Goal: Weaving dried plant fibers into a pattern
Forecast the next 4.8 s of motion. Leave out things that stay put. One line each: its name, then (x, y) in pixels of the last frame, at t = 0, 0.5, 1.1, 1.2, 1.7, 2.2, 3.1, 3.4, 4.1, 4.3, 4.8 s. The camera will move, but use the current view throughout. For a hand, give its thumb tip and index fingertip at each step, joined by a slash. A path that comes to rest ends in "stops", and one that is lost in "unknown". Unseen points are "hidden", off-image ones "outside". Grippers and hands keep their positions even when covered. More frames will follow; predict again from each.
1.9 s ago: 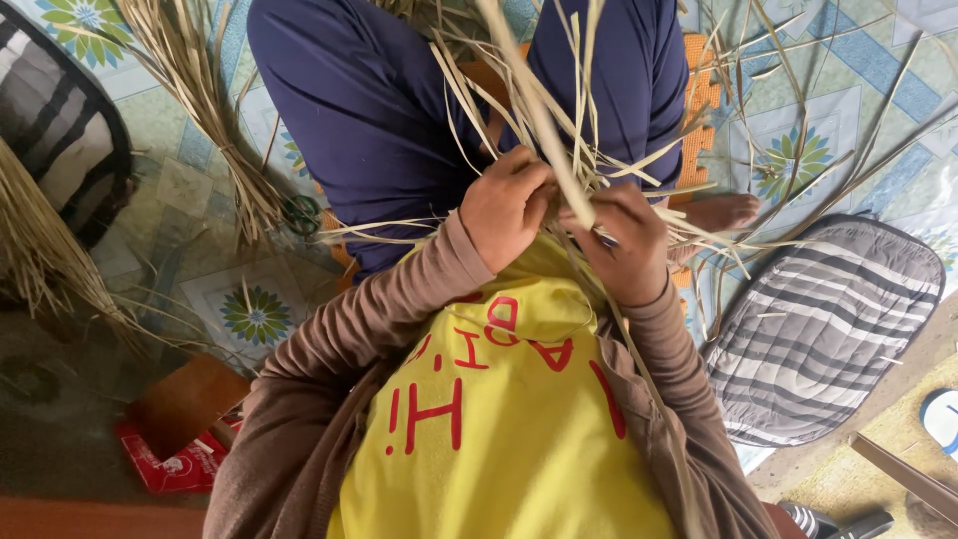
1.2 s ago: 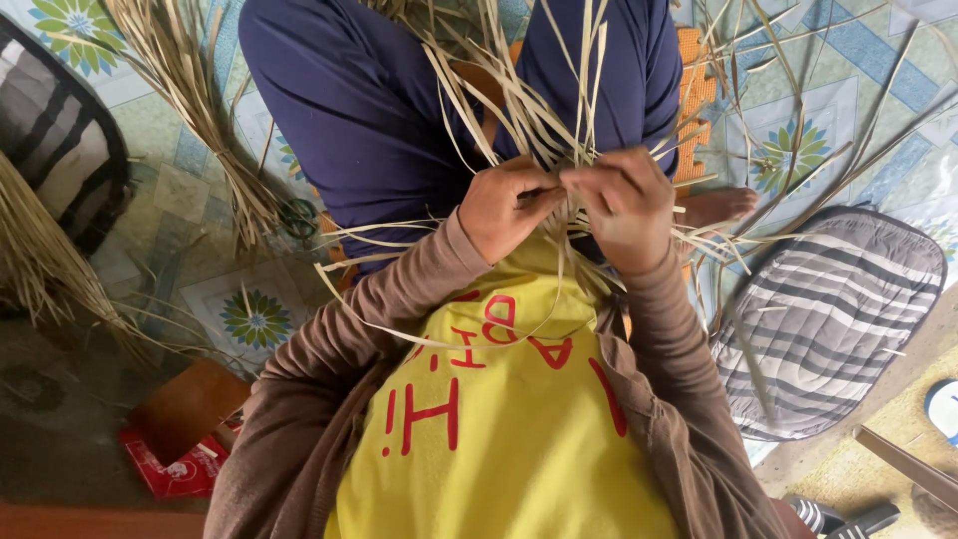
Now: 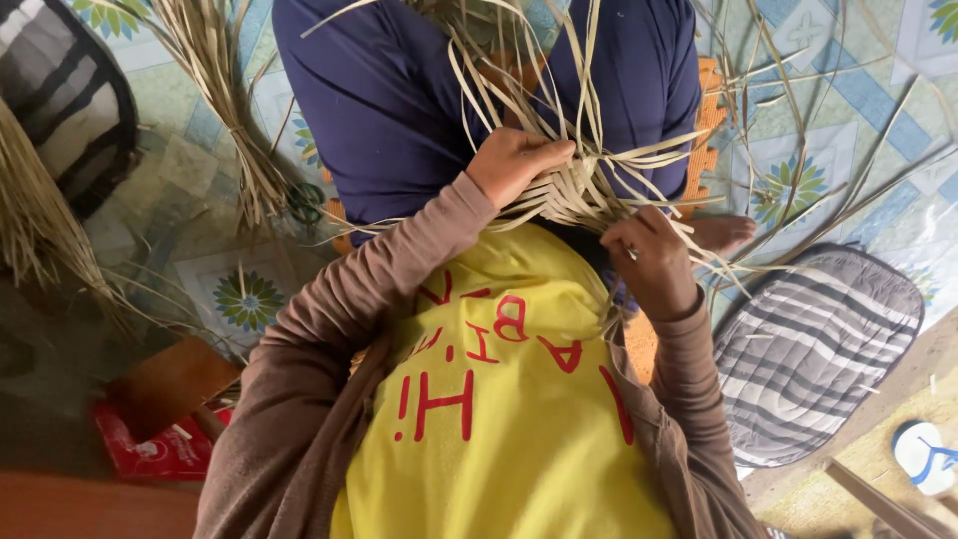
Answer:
woven dried fiber piece: (572, 180) (576, 189) (617, 177) (613, 170) (590, 178) stops
left hand: (571, 147)/(568, 164) (556, 147)/(547, 167) (613, 182)/(596, 190) (600, 179)/(584, 183) (570, 181)/(560, 187) (570, 181)/(564, 184) (576, 189)/(573, 194) (571, 190)/(576, 185) (556, 191)/(559, 187) (561, 192)/(562, 189) (570, 189)/(570, 188)
right hand: (605, 234)/(608, 239) (544, 244)/(636, 145) (589, 199)/(600, 204) (587, 197)/(593, 200) (684, 222)/(698, 216) (929, 311)/outside (601, 186)/(620, 149) (601, 188)/(618, 152) (649, 172)/(639, 149) (645, 168)/(631, 146) (639, 173)/(615, 158)

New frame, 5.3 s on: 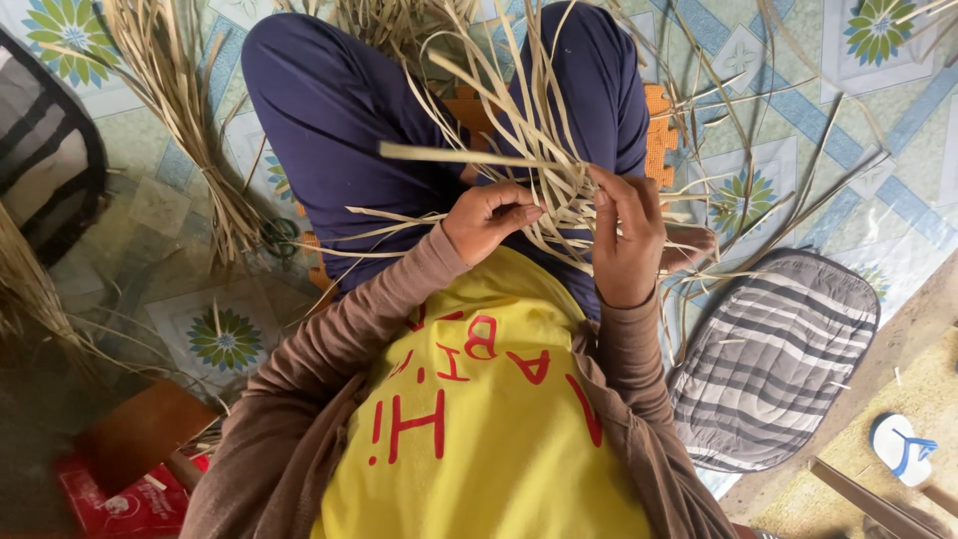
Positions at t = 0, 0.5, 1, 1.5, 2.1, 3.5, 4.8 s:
right hand: (606, 188)/(587, 168) (593, 192)/(566, 184) (570, 197)/(572, 187) (527, 239)/(539, 234) (535, 219)/(559, 178) (550, 204)/(562, 185) (580, 245)/(583, 251)

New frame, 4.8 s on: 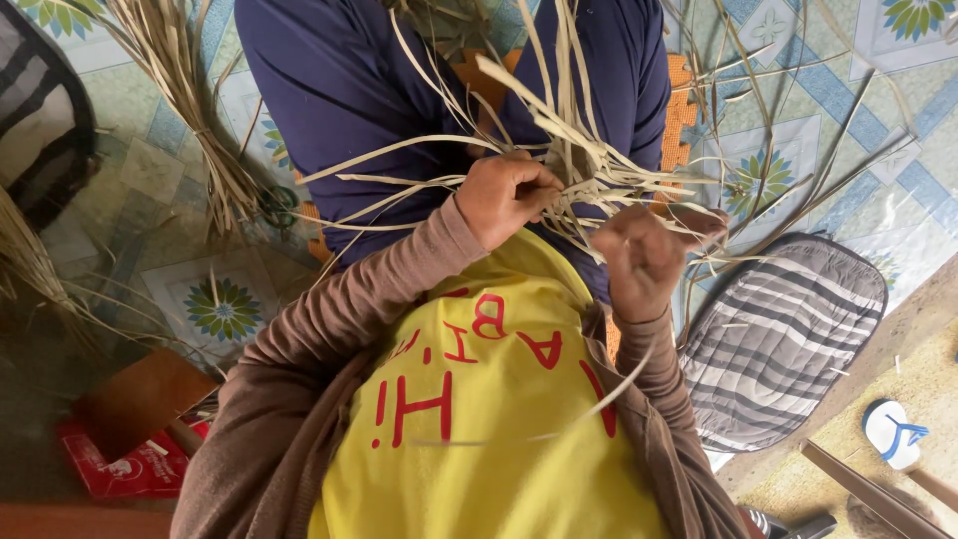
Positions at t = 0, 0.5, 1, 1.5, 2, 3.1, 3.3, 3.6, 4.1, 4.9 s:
woven dried fiber piece: (578, 186) (575, 181) (572, 175) (568, 174) (572, 174) (566, 176) (566, 170) (560, 169) (561, 174) (564, 182)
left hand: (553, 190)/(557, 189) (556, 190)/(562, 186) (561, 180)/(563, 178) (558, 176)/(558, 170) (559, 172)/(554, 169) (555, 171)/(554, 170) (560, 172)/(559, 167) (554, 170)/(555, 165) (555, 178)/(550, 175) (560, 186)/(551, 186)
right hand: (594, 231)/(595, 237) (565, 200)/(567, 205) (576, 168)/(579, 159) (574, 162)/(582, 166) (564, 202)/(575, 205) (580, 159)/(579, 153) (567, 159)/(575, 155) (564, 157)/(578, 161) (559, 208)/(568, 213) (573, 188)/(576, 197)

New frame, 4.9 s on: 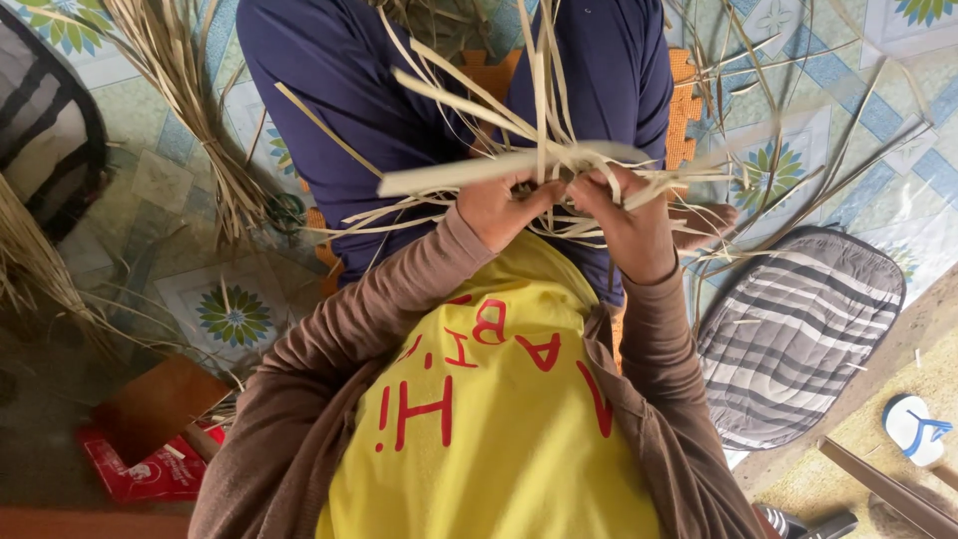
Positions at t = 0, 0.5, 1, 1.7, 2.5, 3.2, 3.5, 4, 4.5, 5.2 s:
woven dried fiber piece: (563, 183) (564, 176) (559, 175) (544, 178) (536, 180) (540, 165) (535, 155) (529, 162) (525, 171) (556, 182)
left hand: (559, 187)/(551, 187) (561, 191)/(557, 188) (561, 174)/(557, 170) (513, 190)/(517, 187) (504, 185)/(506, 184) (519, 151)/(523, 151) (512, 138)/(516, 140) (512, 161)/(517, 162) (486, 166)/(483, 173) (546, 199)/(543, 193)
right hand: (571, 188)/(575, 197) (653, 162)/(650, 100) unknown

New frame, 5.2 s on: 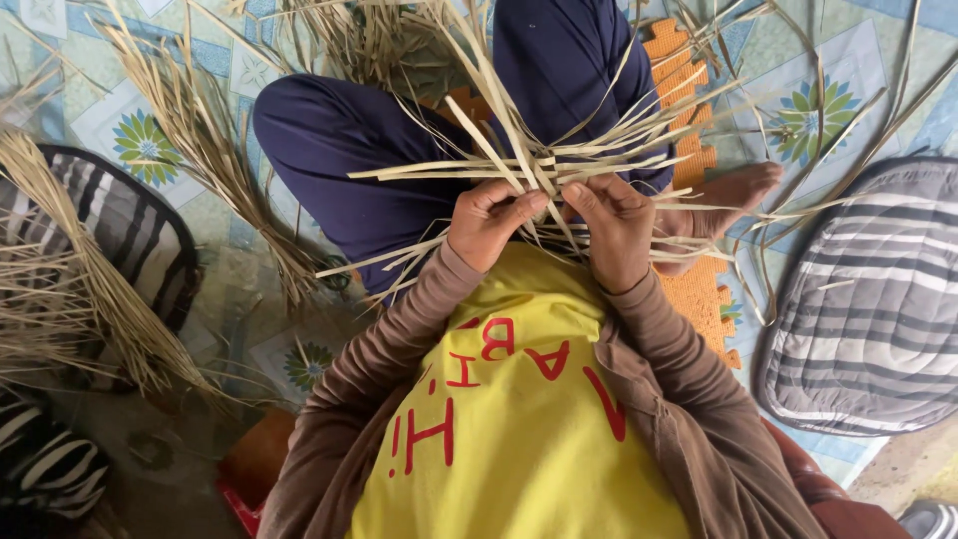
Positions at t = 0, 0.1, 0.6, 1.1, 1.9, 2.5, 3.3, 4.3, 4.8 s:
left hand: (541, 198)/(539, 193) (548, 199)/(544, 190) (548, 182)/(542, 206) (501, 225)/(518, 184) (523, 189)/(523, 193) (538, 192)/(537, 195) (543, 191)/(547, 184) (538, 194)/(543, 180) (533, 191)/(534, 186)
right hand: (569, 187)/(571, 187) (568, 183)/(572, 186) (553, 193)/(550, 192) (537, 206)/(541, 180) (558, 204)/(560, 174) (551, 179)/(541, 176) (554, 164)/(535, 169) (549, 165)/(540, 168) (557, 186)/(556, 180)

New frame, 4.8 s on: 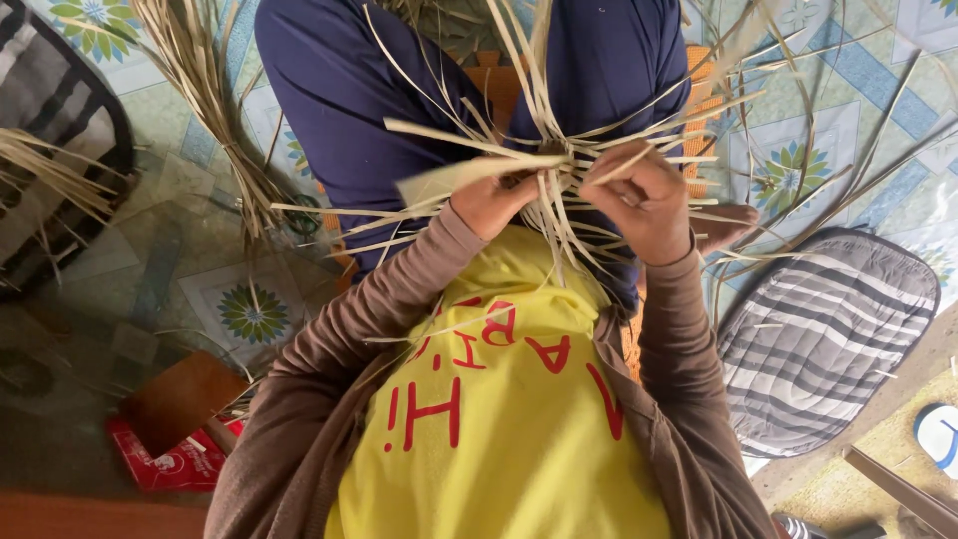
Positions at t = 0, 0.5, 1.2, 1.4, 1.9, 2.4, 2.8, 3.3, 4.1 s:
left hand: (550, 181)/(549, 176) (564, 173)/(559, 176) (562, 150)/(548, 178) (572, 157)/(553, 183) (570, 149)/(561, 165) (571, 173)/(565, 182) (565, 168)/(565, 174) (570, 175)/(564, 178) (586, 173)/(584, 168)
right hand: (582, 182)/(585, 176) (564, 190)/(569, 177) (886, 333)/(895, 299) (609, 267)/(641, 255) (578, 218)/(577, 227) (839, 247)/(846, 231) (573, 179)/(577, 151) (564, 190)/(586, 182) (529, 229)/(589, 159)

